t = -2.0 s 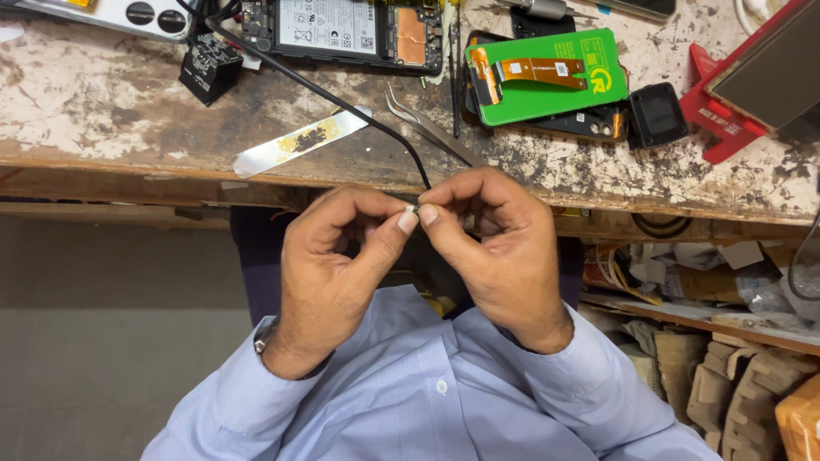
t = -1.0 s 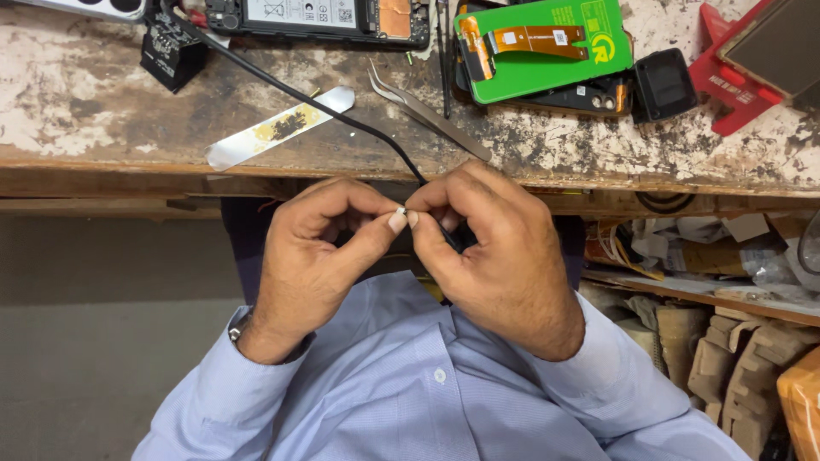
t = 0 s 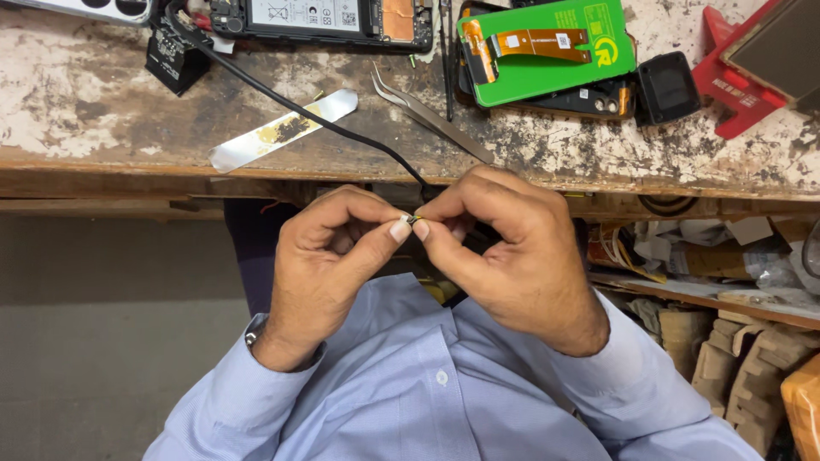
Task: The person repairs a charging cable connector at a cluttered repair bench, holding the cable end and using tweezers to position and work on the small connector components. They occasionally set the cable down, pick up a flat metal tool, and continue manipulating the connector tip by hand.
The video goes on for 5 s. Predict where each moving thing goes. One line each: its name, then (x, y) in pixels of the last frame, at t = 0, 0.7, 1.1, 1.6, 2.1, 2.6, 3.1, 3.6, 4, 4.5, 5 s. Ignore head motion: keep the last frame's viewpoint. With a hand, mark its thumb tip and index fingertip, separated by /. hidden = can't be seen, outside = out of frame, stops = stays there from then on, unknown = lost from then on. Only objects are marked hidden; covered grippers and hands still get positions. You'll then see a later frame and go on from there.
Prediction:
black cable with small white connector: (351, 134) (350, 144) (356, 132) (358, 137) (360, 137) (337, 145) (340, 143) (358, 128) (364, 132) stops
left hand: (400, 230)/(399, 225) (398, 228)/(397, 217) (401, 234)/(399, 224) (397, 234)/(398, 226) (405, 233)/(406, 222) (380, 238)/(378, 223) (381, 230)/(378, 212) (418, 220)/(421, 211) (420, 226)/(420, 215) (423, 229)/(421, 222) (427, 232)/(425, 224)
right hand: (425, 228)/(429, 219) (424, 224)/(430, 214) (427, 226)/(429, 214) (428, 232)/(430, 220) (429, 232)/(435, 222) (430, 234)/(432, 224) (438, 228)/(439, 219) (452, 224)/(459, 213) (452, 228)/(460, 218) stops

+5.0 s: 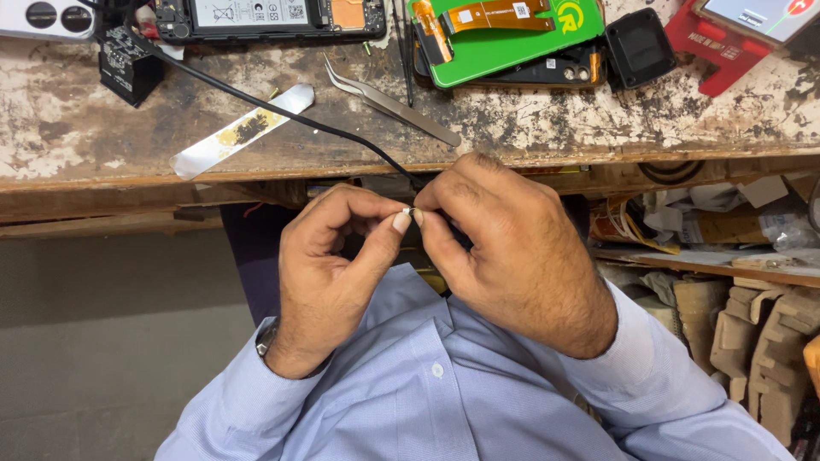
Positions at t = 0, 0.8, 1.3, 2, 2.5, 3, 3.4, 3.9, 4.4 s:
black cable with small white connector: (327, 128) (328, 126) (328, 125) (326, 123) (332, 122) (334, 124) (318, 122) (255, 68) (257, 66)
smartphone with green line on screen: (761, 14) (761, 14) (761, 14) (761, 14) (761, 14) (761, 14) (761, 14) (761, 14) outside
left hand: (402, 221)/(399, 213) (403, 224)/(400, 216) (402, 224)/(400, 216) (399, 219)/(398, 208) (416, 220)/(409, 209) (428, 222)/(423, 214) (415, 201)/(413, 191) (304, 119)/(301, 119) (308, 116)/(308, 115)
right hand: (423, 220)/(428, 210) (426, 227)/(429, 214) (424, 225)/(430, 214) (425, 223)/(428, 207) (439, 217)/(438, 206) (456, 206)/(452, 207) (432, 181)/(433, 179) (646, 45)/outside outside

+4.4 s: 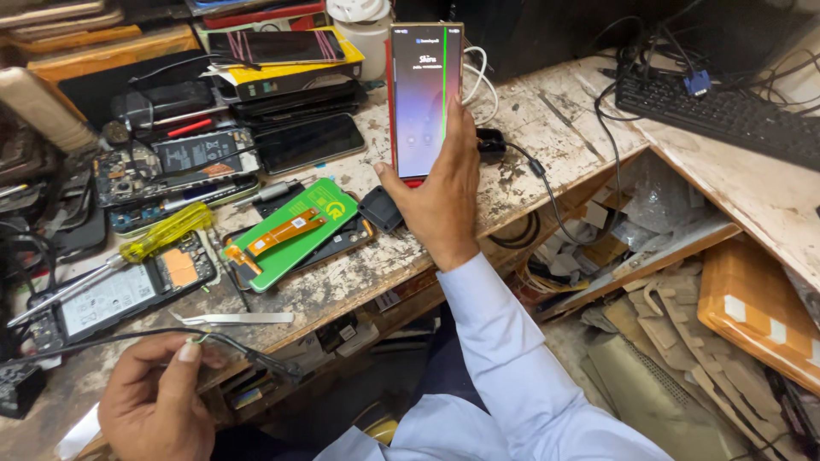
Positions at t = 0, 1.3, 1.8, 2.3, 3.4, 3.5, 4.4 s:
black cable with small white connector: (133, 336) (164, 305) (164, 310) (164, 312) (167, 305) (154, 307) (170, 290)
left hand: (188, 349)/(187, 349) (235, 313)/(240, 310) (253, 330)/(257, 324) (263, 340)/(264, 331) (244, 313)/(256, 310) (234, 308)/(247, 304) (240, 305)/(249, 306)

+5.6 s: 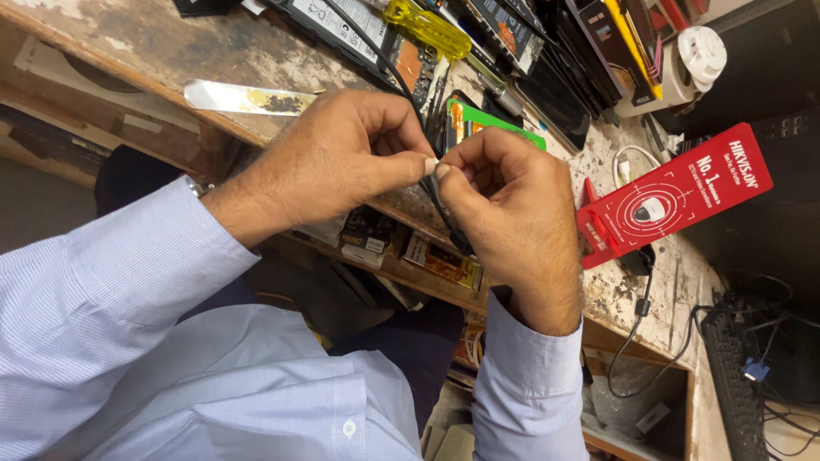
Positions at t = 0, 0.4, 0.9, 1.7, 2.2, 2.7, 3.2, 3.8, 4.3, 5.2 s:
black cable with small white connector: (401, 82) (401, 84) (403, 85) (415, 85) (416, 88) (420, 86) (420, 87) (432, 83) stops
left hand: (423, 164)/(414, 169) (423, 168)/(415, 170) (427, 163)/(418, 169) (426, 158)/(423, 161) (429, 163)/(423, 167) (430, 161)/(426, 164) (432, 161)/(426, 166) (436, 174)/(431, 175) (431, 185)/(418, 179) (429, 186)/(419, 180)
right hand: (443, 171)/(450, 173) (446, 173)/(451, 174) (444, 169)/(447, 173) (449, 168)/(453, 161) (450, 169)/(455, 163) (466, 162)/(467, 155) (457, 163)/(462, 156) (468, 173)/(466, 167) (450, 190)/(460, 176) (455, 187)/(458, 184)

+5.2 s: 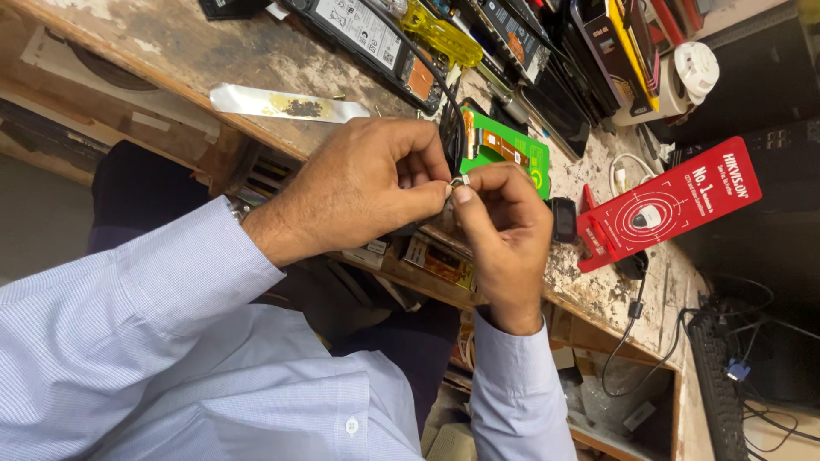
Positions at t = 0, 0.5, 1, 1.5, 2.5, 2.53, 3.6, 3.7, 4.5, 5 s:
black cable with small white connector: (447, 93) (447, 91) (446, 91) (447, 90) (450, 91) (449, 89) (447, 77) (444, 75) (444, 90) (446, 90)
left hand: (443, 191)/(431, 185) (442, 186)/(432, 184) (441, 188)/(430, 183) (442, 187)/(431, 182) (445, 165)/(431, 166) (444, 161)/(431, 163) (443, 138)/(442, 128) (444, 131)/(448, 122) (438, 133)/(440, 134) (440, 130)/(443, 133)
right hand: (465, 192)/(468, 189) (464, 188)/(469, 181) (473, 180)/(466, 200) (464, 182)/(466, 188) (492, 164)/(488, 167) (497, 162)/(493, 166) (450, 152)/(467, 139) (455, 152)/(474, 138) (460, 151)/(460, 139) (470, 150)/(463, 137)

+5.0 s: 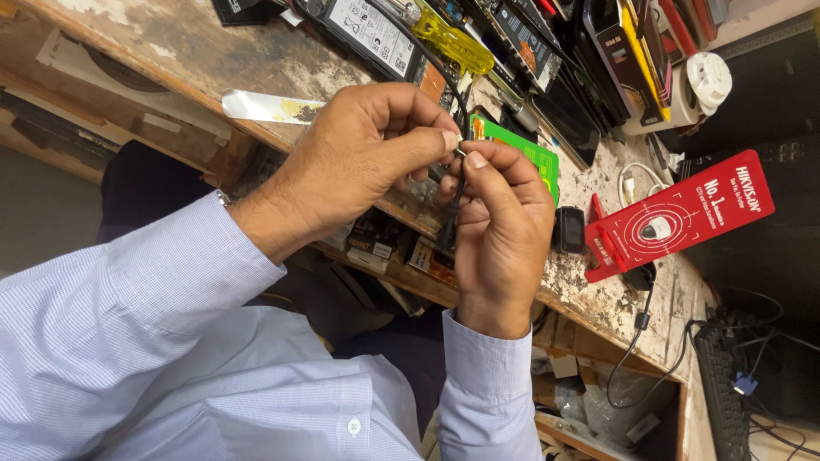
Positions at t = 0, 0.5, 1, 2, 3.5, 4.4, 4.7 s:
left hand: (450, 138)/(453, 140) (444, 135)/(440, 149) (447, 141)/(439, 151) (444, 130)/(443, 145) (446, 129)/(444, 139) (447, 138)/(441, 147) (451, 148)/(445, 155)
right hand: (480, 158)/(473, 144) (475, 156)/(475, 148) (469, 154)/(472, 148) (470, 139)/(477, 137) (485, 158)/(469, 147) (468, 151)/(476, 150) (469, 155)/(477, 155)

